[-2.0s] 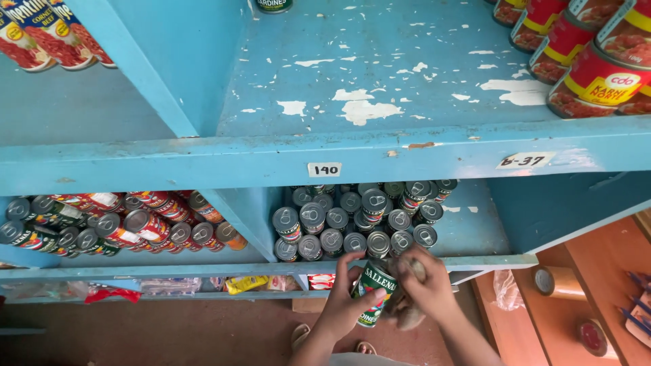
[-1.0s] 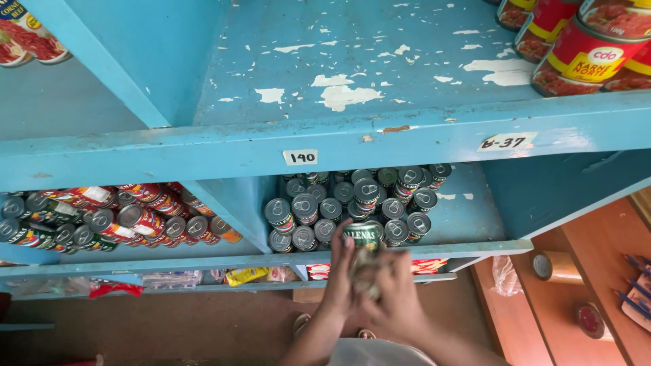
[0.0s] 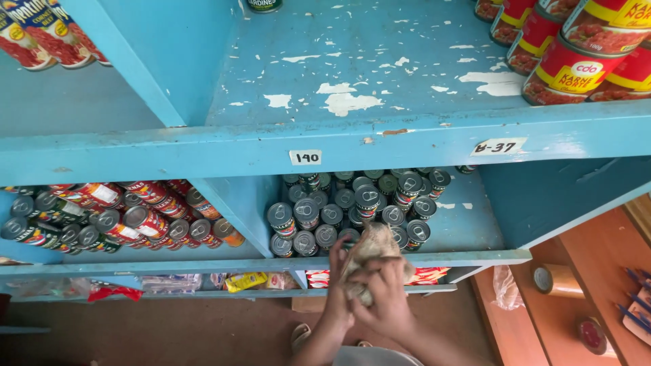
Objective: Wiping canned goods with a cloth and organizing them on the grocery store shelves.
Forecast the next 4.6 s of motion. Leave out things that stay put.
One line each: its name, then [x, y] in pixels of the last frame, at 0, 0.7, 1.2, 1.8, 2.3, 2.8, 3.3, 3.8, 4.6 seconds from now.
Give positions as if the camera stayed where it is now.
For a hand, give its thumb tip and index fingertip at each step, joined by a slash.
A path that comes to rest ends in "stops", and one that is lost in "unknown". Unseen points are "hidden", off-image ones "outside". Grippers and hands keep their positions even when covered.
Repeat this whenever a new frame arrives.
green Sallenas sardine can: [349, 242] [379, 313] [362, 305] [358, 298] [361, 303] [375, 304] [375, 283] [380, 298] [370, 290]
brown-grey wiping cloth: [372, 256] [368, 271] [382, 328] [368, 346] [369, 348] [385, 336] [382, 323] [391, 332] [378, 344]
left hand: [344, 256]/[352, 238] [368, 307]/[364, 282] [358, 306]/[365, 278] [343, 296]/[360, 279] [330, 289]/[353, 286] [350, 281]/[366, 290] [352, 278]/[370, 267] [350, 281]/[381, 276] [355, 297]/[360, 273]
right hand: [353, 295]/[353, 275] [400, 288]/[384, 253] [378, 327]/[390, 274] [365, 349]/[380, 292] [360, 351]/[387, 292] [372, 337]/[404, 278] [380, 331]/[383, 300] [377, 335]/[410, 275] [376, 318]/[389, 268]

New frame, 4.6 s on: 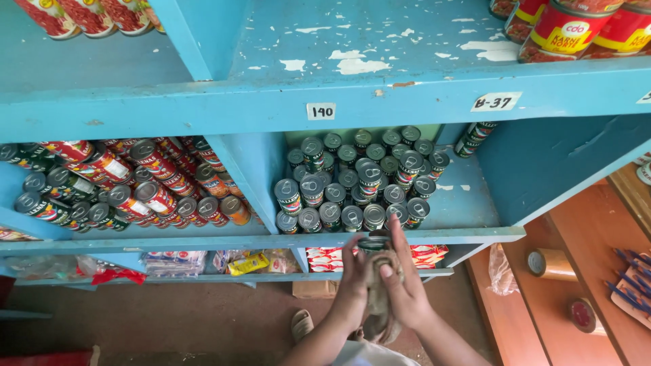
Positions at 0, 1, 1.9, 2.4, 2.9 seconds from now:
green Sallenas sardine can: [373, 250] [382, 269] [306, 221] [281, 94] [266, 121]
brown-grey wiping cloth: [381, 295] [397, 294] [400, 149] [402, 50] [293, 49]
left hand: [359, 258]/[363, 240] [369, 273]/[351, 247] [288, 218]/[267, 193] [314, 101]/[271, 34] [212, 106]/[265, 125]
right hand: [380, 272]/[391, 227] [405, 284]/[401, 264] unknown

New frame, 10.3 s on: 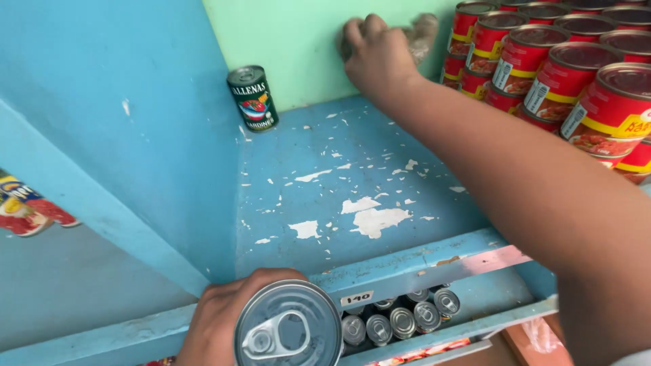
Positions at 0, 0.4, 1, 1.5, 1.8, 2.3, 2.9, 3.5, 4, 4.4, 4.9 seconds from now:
green Sallenas sardine can: [289, 329] [289, 339] [276, 256] [269, 83] [287, 101] [280, 96] [281, 95] [281, 94] [281, 95] [280, 96] [283, 109]
brown-grey wiping cloth: [412, 39] [443, 53] [383, 204] stops
left hand: [300, 343]/[302, 288] outside/[307, 288] [322, 276]/[204, 209] [315, 289]/[289, 303] [311, 289]/[289, 297] [322, 290]/[300, 279] stops
right hand: [355, 66]/[358, 54] [392, 77]/[384, 61] [323, 270]/[218, 212] [284, 89]/[255, 45] [297, 94]/[278, 60] [280, 105]/[275, 50] [282, 104]/[282, 56] [284, 101]/[286, 48] [285, 100]/[287, 49] [283, 101]/[283, 50] [235, 74]/[247, 70]

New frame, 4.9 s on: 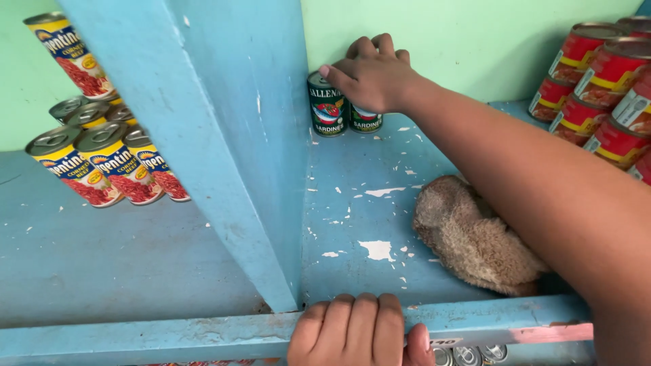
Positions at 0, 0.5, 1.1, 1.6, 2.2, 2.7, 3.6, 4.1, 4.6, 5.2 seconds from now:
green Sallenas sardine can: [366, 114] [364, 113] [363, 102] [360, 99] [364, 98] [362, 99] [378, 111] stops
brown-grey wiping cloth: [474, 236] [474, 236] [474, 236] [474, 236] [474, 236] [474, 236] [474, 236] outside outside outside
green Sallenas sardine can: [450, 332] [450, 332] [450, 332] [450, 332] [450, 332] [450, 332] [450, 332] [450, 332] [429, 311] outside
left hand: [422, 319]/[389, 298] [420, 320]/[387, 303] [417, 323]/[384, 302] [411, 316]/[378, 298] [417, 316]/[382, 299] [419, 316]/[384, 301] [412, 310]/[384, 304] [420, 336]/[394, 305] [447, 332]/[396, 296] outside
right hand: [328, 72]/[335, 69] [325, 65]/[338, 68] [353, 76]/[361, 68] [377, 96]/[363, 73] [362, 98]/[361, 63] [364, 97]/[360, 64] [470, 225]/[449, 166] outside unknown

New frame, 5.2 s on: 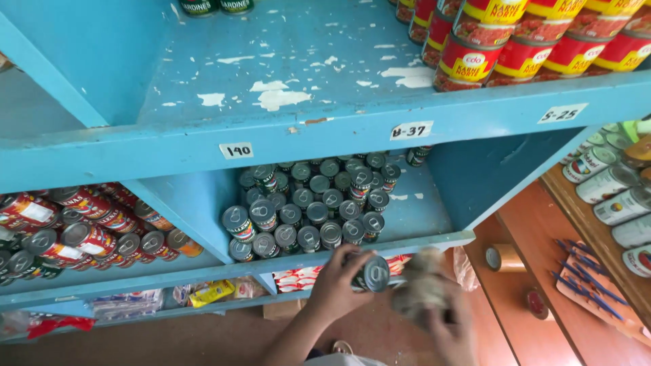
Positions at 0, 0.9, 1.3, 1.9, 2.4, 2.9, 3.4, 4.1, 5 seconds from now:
brown-grey wiping cloth: [422, 287] [366, 291] [359, 302] [400, 282] [368, 310] [366, 318] [371, 318] [382, 320] [387, 336]
green Sallenas sardine can: [368, 272] [335, 295] [336, 297] [331, 287] [337, 298] [350, 301] [342, 316] [348, 328] [360, 338]
left hand: [369, 290]/[370, 254] [338, 302]/[341, 273] [343, 308]/[344, 280] [340, 305]/[336, 267] [342, 309]/[351, 278] [348, 311]/[360, 283] [342, 329]/[352, 295] [348, 337]/[357, 305] [364, 349]/[369, 319]
right hand: [426, 308]/[431, 284] [365, 295]/[368, 274] [360, 298]/[363, 283] [400, 286]/[407, 273] [365, 312]/[372, 290] [365, 321]/[368, 302] [369, 322]/[371, 301] [378, 320]/[382, 302] [383, 332]/[389, 315]

